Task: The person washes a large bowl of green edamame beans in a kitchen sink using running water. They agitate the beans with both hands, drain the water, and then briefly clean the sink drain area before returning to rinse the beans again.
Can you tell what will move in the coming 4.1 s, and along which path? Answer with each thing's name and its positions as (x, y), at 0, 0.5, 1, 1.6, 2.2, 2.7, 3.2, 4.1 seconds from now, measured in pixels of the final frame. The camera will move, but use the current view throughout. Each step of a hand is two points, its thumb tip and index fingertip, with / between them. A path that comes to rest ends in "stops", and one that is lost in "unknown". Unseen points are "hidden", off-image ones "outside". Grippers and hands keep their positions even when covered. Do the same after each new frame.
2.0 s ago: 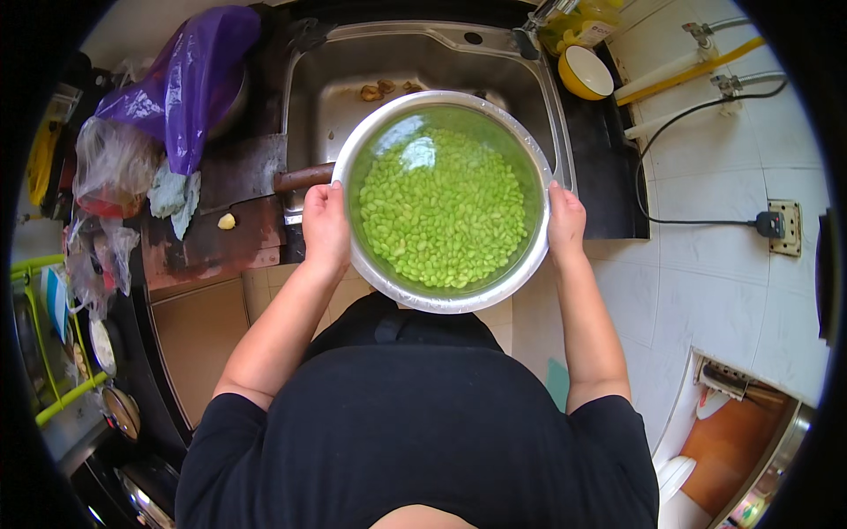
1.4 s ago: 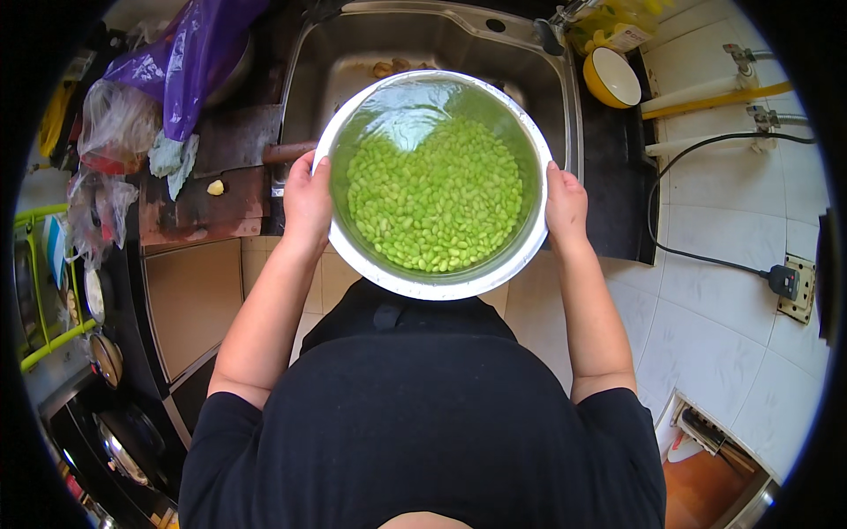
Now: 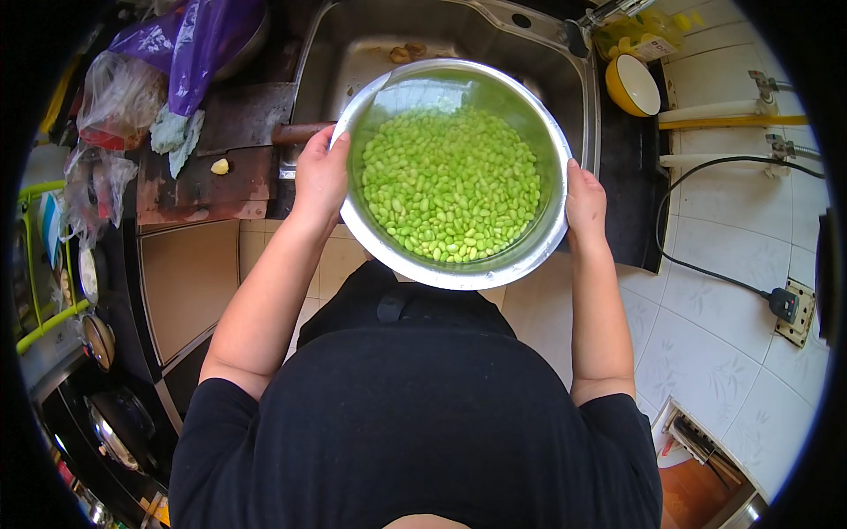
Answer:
green edamame beans: (451, 185) (451, 185) (452, 182) (451, 180) (452, 179) (452, 177) (452, 175) (450, 164)
left hand: (345, 133)/(350, 128) (346, 129)/(352, 123) (347, 126)/(353, 122) (349, 122)/(354, 119) (350, 120)/(357, 116) (352, 118)/(360, 114) stops
right hand: (572, 161)/(556, 172) (572, 160)/(557, 172) (570, 156)/(557, 168) (568, 153)/(555, 164) (566, 151)/(555, 163) stops

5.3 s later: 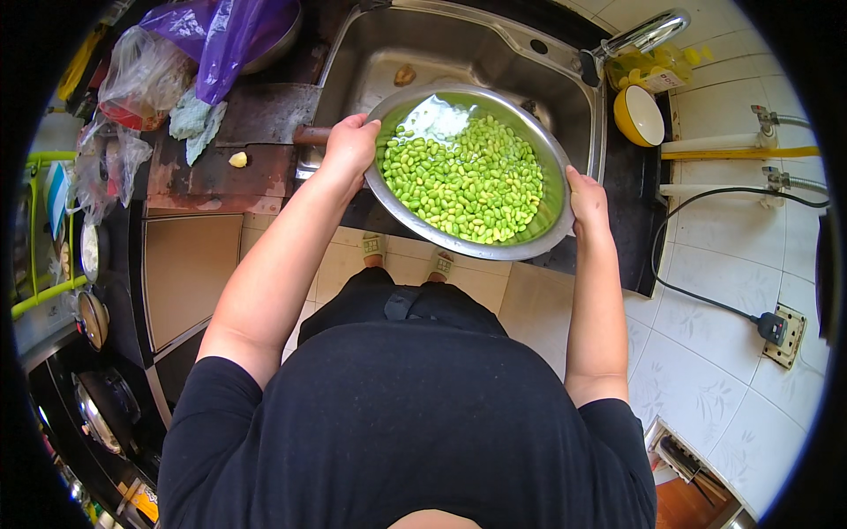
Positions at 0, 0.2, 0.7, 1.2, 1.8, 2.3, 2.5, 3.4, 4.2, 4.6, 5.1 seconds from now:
large stainless steel bowl: (470, 172) (470, 172) (470, 171) (468, 175) (466, 188) (464, 186) (464, 186) (469, 190) (481, 92) (457, 129) (468, 132)
green edamame beans: (462, 177) (462, 177) (462, 176) (461, 179) (457, 191) (454, 188) (456, 187) (463, 193) (475, 95) (453, 128) (465, 133)
left hand: (380, 119)/(383, 118) (379, 119)/(381, 117) (382, 118)/(381, 116) (378, 121)/(379, 118) (374, 153)/(375, 137) (376, 156)/(378, 138) (376, 156)/(377, 138) (376, 155)/(379, 144) (414, 45)/(402, 42) (397, 106)/(388, 108) (406, 111)/(396, 112)
right hand: (568, 166)/(559, 177) (568, 166)/(559, 178) (568, 166)/(558, 176) (570, 169)/(560, 181) (576, 189)/(583, 195) (584, 137)/(596, 125) (591, 78)/(609, 70) (565, 190)/(559, 189) (555, 125)/(556, 135) (522, 151)/(527, 159) (533, 146)/(541, 145)

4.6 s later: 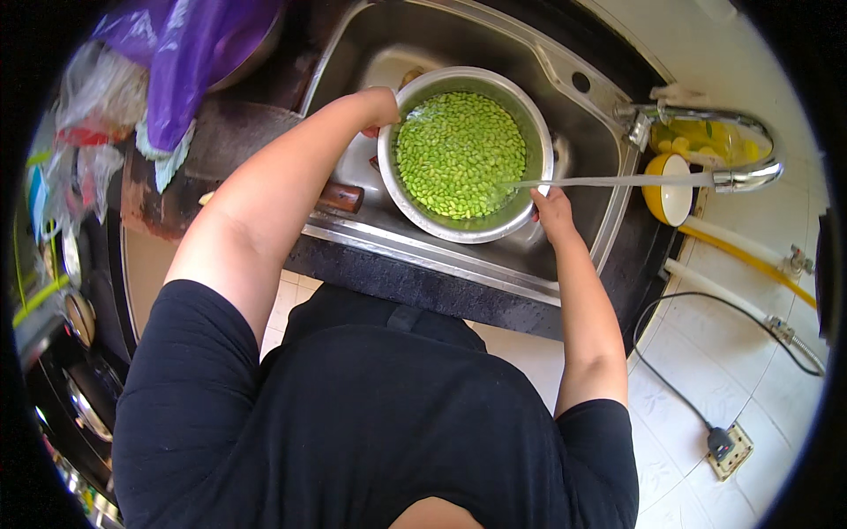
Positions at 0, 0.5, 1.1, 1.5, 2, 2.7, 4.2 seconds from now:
left hand: (400, 122)/(388, 121) (409, 127)/(398, 125) (428, 177)/(436, 163) (436, 237)/(439, 231) (439, 141)/(422, 132) (471, 144)/(480, 150) (446, 139)/(448, 137)
right hand: (532, 190)/(535, 198) (545, 187)/(554, 187) (473, 161)/(497, 139) (464, 188)/(457, 173) (489, 148)/(500, 137) (481, 157)/(476, 148) (492, 148)/(494, 143)

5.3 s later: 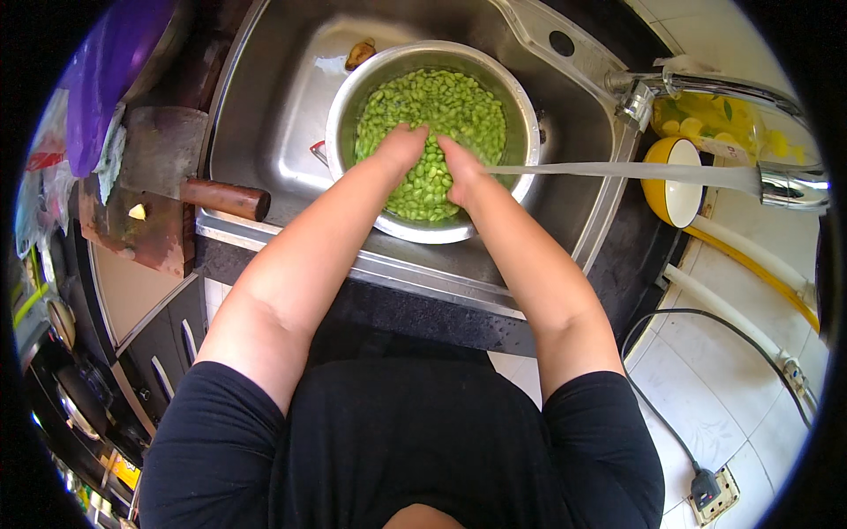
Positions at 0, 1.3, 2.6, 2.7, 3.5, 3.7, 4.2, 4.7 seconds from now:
left hand: (426, 127)/(415, 127) (420, 118)/(418, 95) (412, 123)/(437, 127) (410, 122)/(436, 125) (393, 106)/(432, 115) (389, 108)/(387, 101) (407, 127)/(426, 136) (423, 126)/(417, 121)
right hand: (437, 135)/(429, 145) (438, 125)/(441, 110) (481, 140)/(458, 131) (483, 140)/(460, 130) (499, 139)/(479, 127) (499, 126)/(491, 113) (429, 128)/(426, 132) (451, 131)/(447, 125)

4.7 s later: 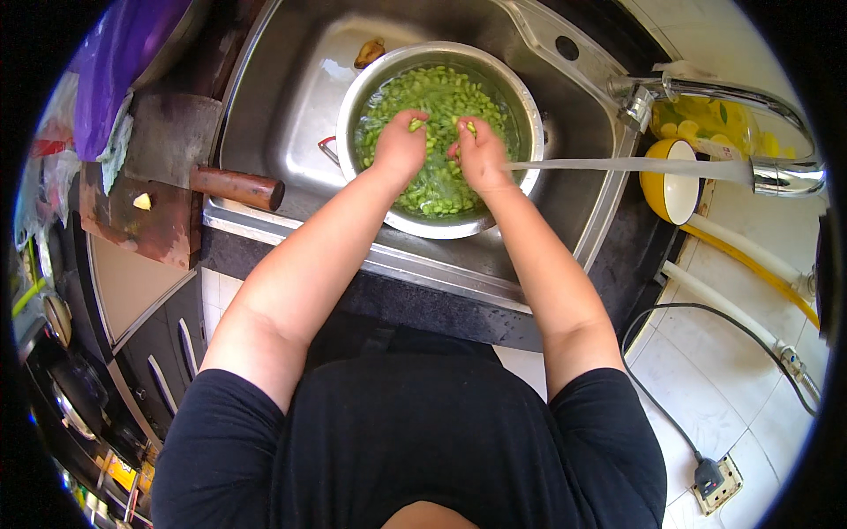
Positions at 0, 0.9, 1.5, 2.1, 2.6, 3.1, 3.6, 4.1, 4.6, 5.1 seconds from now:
left hand: (430, 124)/(424, 119) (427, 115)/(438, 129) (407, 110)/(391, 87) (425, 114)/(429, 124) (423, 114)/(420, 100) (416, 117)/(410, 116) (430, 113)/(429, 114) (436, 133)/(425, 113) (437, 151)/(439, 146) (451, 164)/(449, 152)
right hand: (457, 130)/(453, 124) (437, 133)/(440, 125) (470, 110)/(475, 89) (442, 128)/(445, 127) (440, 100)/(442, 90) (444, 123)/(462, 120) (456, 138)/(449, 131) (505, 138)/(486, 134) (510, 161)/(494, 156) (524, 175)/(511, 167)

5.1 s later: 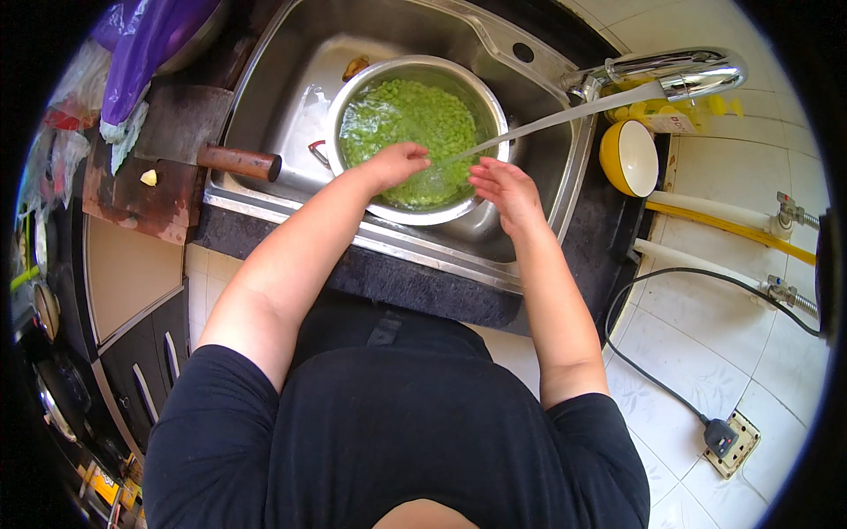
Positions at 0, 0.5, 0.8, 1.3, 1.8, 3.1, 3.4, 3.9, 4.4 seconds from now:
left hand: (428, 162)/(427, 155) (371, 117)/(370, 112) (357, 113)/(354, 107) (371, 123)/(368, 117) (383, 133)/(384, 134) (332, 115)/(330, 111) (328, 114)/(336, 114) stops
right hand: (493, 165)/(482, 161) (573, 109)/(565, 103) (561, 108)/(556, 101) (432, 117)/(436, 110) (420, 146)/(424, 138) (496, 156)/(506, 157) (494, 156)/(498, 167) stops

